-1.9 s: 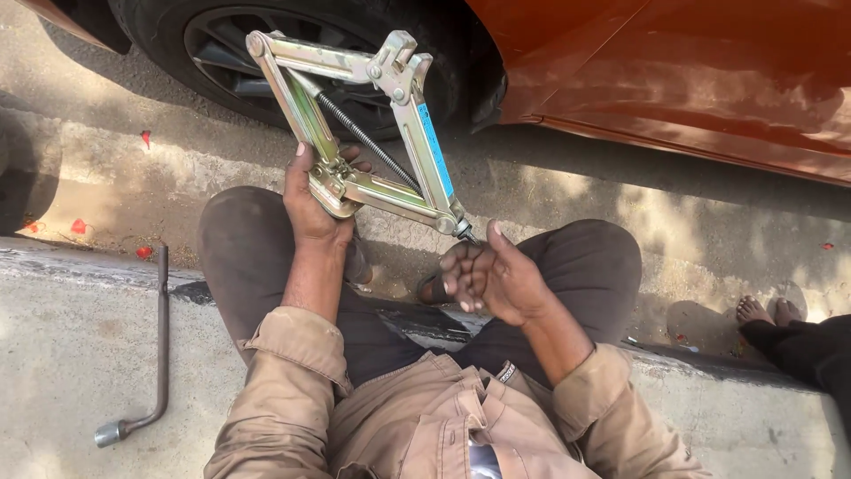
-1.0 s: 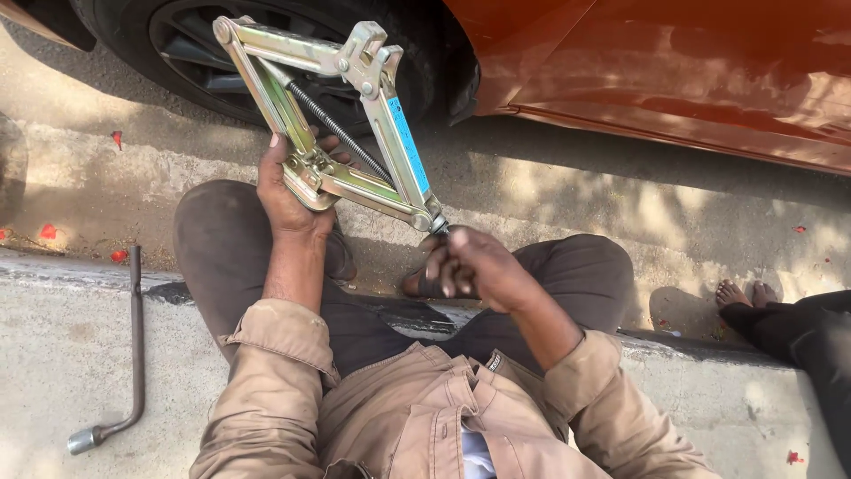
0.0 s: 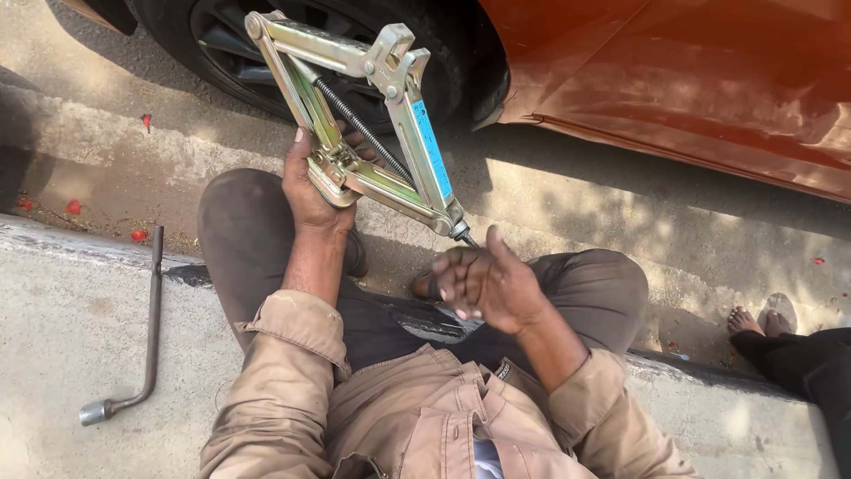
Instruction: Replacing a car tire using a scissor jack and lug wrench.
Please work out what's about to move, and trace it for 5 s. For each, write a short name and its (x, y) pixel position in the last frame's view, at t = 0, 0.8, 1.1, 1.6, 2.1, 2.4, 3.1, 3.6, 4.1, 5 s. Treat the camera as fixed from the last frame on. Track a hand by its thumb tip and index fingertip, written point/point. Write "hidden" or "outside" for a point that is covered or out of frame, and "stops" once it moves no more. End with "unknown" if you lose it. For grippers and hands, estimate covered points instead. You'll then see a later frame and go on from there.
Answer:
metal scissor jack with blue label: (359, 126) (362, 133) (356, 128) (359, 130) (355, 130) (353, 127) (360, 133) (353, 135) (350, 140) (361, 147)
right hand: (465, 254)/(442, 271) (459, 257)/(452, 271) (478, 235)/(449, 273) (476, 232)/(444, 265) (471, 240)/(442, 269) (459, 254)/(461, 256) (478, 248)/(451, 277) (487, 240)/(459, 275) (487, 237)/(448, 267) (463, 257)/(455, 269)

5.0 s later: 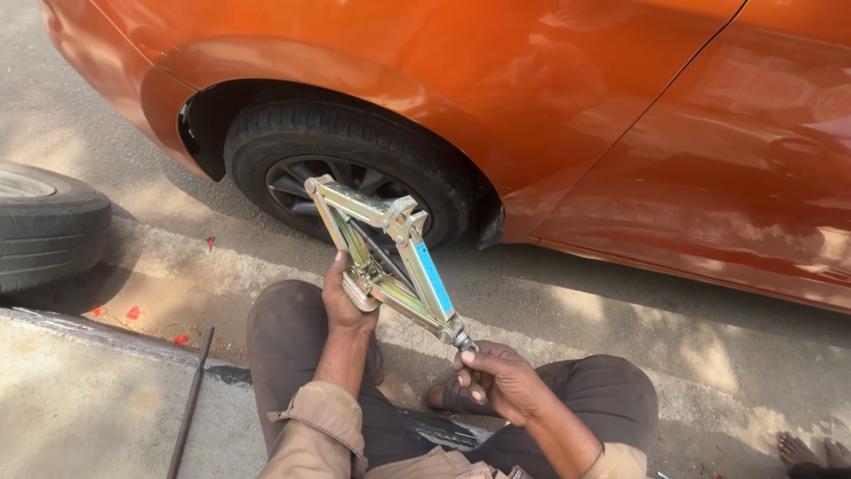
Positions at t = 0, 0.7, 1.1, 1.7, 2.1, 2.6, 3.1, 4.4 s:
right hand: (469, 352)/(462, 364) (461, 357)/(454, 368) (479, 344)/(457, 372) (470, 342)/(454, 369) (457, 359)/(466, 352) (461, 350)/(452, 365) (453, 361)/(455, 373) (455, 362)/(467, 363)

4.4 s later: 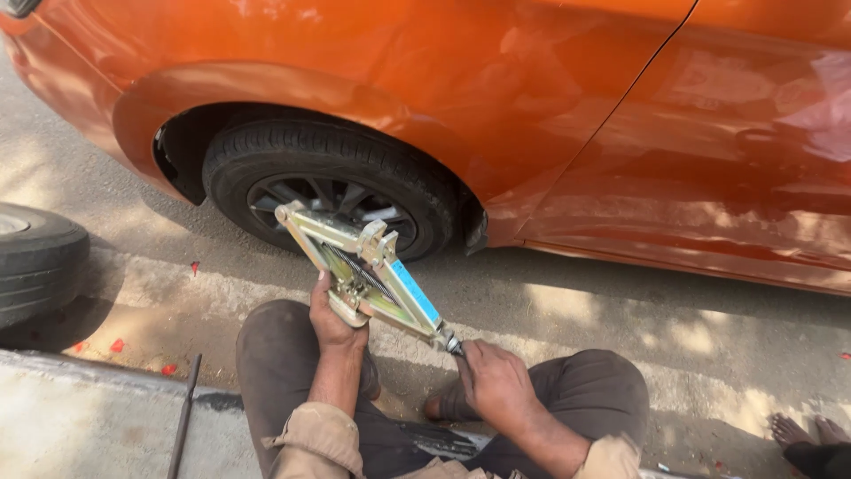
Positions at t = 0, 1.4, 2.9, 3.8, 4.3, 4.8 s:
metal scissor jack with blue label: (363, 273) (354, 276) (367, 282) (368, 289) (376, 289) (368, 282)
right hand: (447, 379)/(460, 380) (446, 370)/(453, 369) (454, 375)/(459, 393) (450, 390)/(446, 415) (445, 396)/(462, 394) (449, 387)/(453, 401)

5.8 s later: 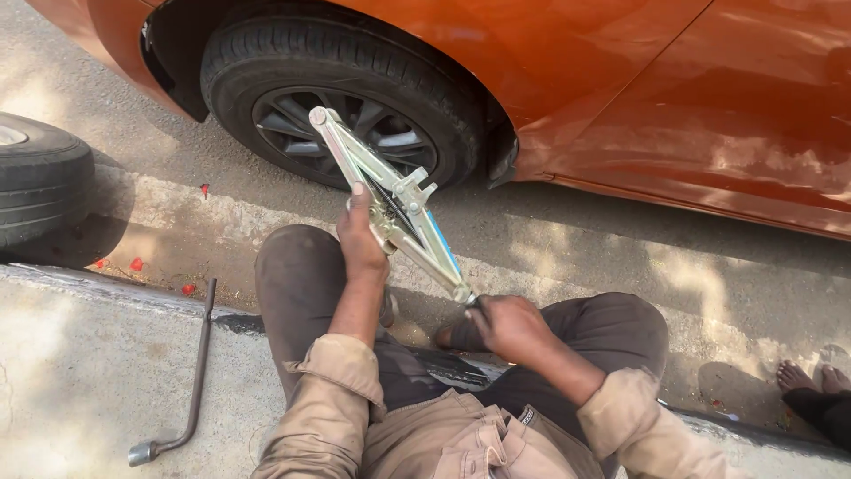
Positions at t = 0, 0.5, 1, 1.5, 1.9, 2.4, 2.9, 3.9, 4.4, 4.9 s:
metal scissor jack with blue label: (392, 206) (386, 210) (400, 205) (529, 261) outside outside outside hidden hidden hidden
L-shaped lug wrench: (198, 383) (198, 383) (198, 383) hidden hidden hidden (196, 362) (359, 199) (390, 172) (401, 171)
left hand: (357, 190)/(376, 181) (342, 190)/(371, 173) (368, 184)/(383, 183) (557, 256)/(561, 239) (661, 305)/(698, 224) (291, 259)/(247, 231) (212, 328)/(188, 346) (336, 156)/(312, 152) (373, 157)/(381, 163) (375, 146)/(380, 151)
right hand: (468, 313)/(483, 315) (473, 327)/(469, 360) (477, 302)/(493, 302) (533, 377)/(537, 334) outside outside (768, 435)/(773, 435) (413, 223)/(428, 223) (421, 186)/(438, 185) (430, 176)/(444, 175)

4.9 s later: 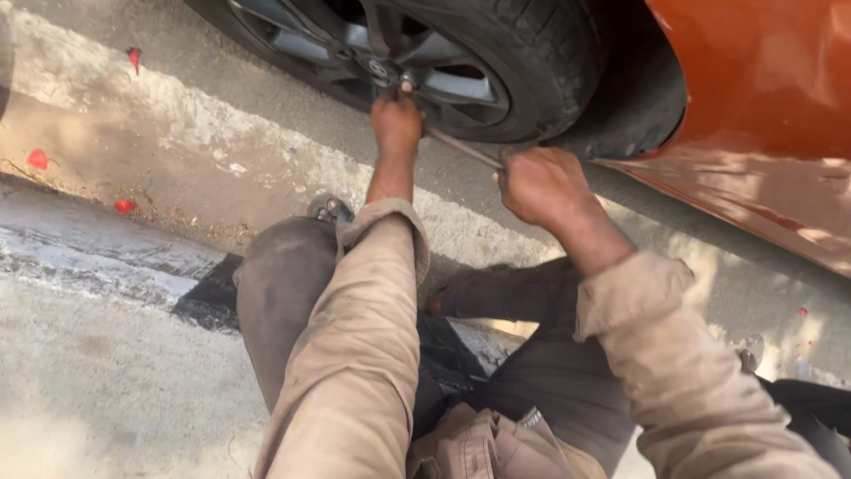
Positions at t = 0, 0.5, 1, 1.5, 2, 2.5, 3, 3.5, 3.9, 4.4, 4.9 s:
L-shaped lug wrench: (449, 141) (449, 142) (448, 132) (433, 134) (444, 124) stops
left hand: (408, 72)/(412, 78) (409, 82)/(422, 93) (449, 126)/(451, 136) (472, 141)/(461, 158) (389, 189)/(434, 192) unknown
right hand: (496, 172)/(512, 170) (513, 175)/(522, 178) (503, 172)/(511, 181) (495, 178)/(499, 179) unknown

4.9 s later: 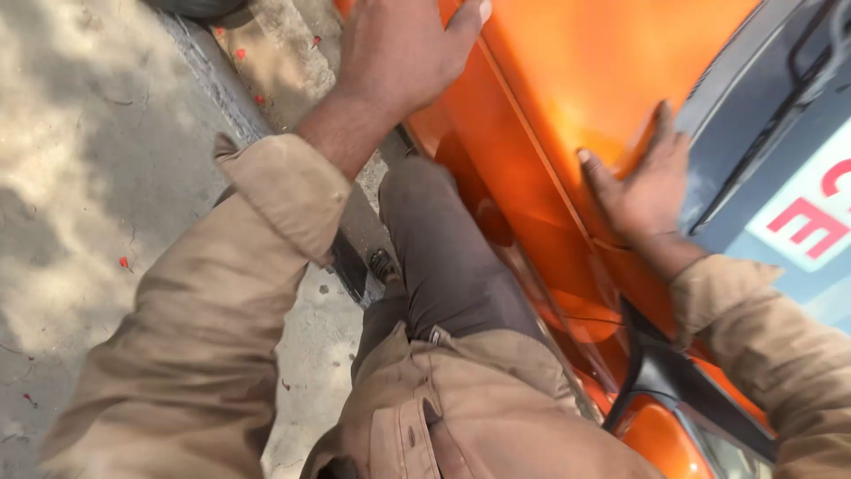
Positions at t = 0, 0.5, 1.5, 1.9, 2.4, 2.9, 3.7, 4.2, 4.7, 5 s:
L-shaped lug wrench: (418, 187) (418, 187) (418, 187) (418, 187) (418, 187) (416, 189) (396, 169) (396, 154) (398, 157) (370, 156)
left hand: (469, 31)/(439, 10) (394, 241)/(372, 220) (190, 474)/(194, 473) (202, 440)/(196, 439) (170, 407)/(167, 395) (353, 229)/(346, 226) (370, 244)/(367, 244) (371, 232)/(370, 234) (378, 226)/(376, 229) (316, 220)/(307, 217)
right hand: (581, 162)/(667, 115) (594, 155)/(693, 96) (594, 214)/(661, 143) (599, 218)/(663, 143) (546, 200)/(568, 155) (421, 225)/(438, 213) (399, 184)/(407, 194) (401, 166)/(405, 177) (404, 186)/(419, 182) (380, 212)/(388, 185)

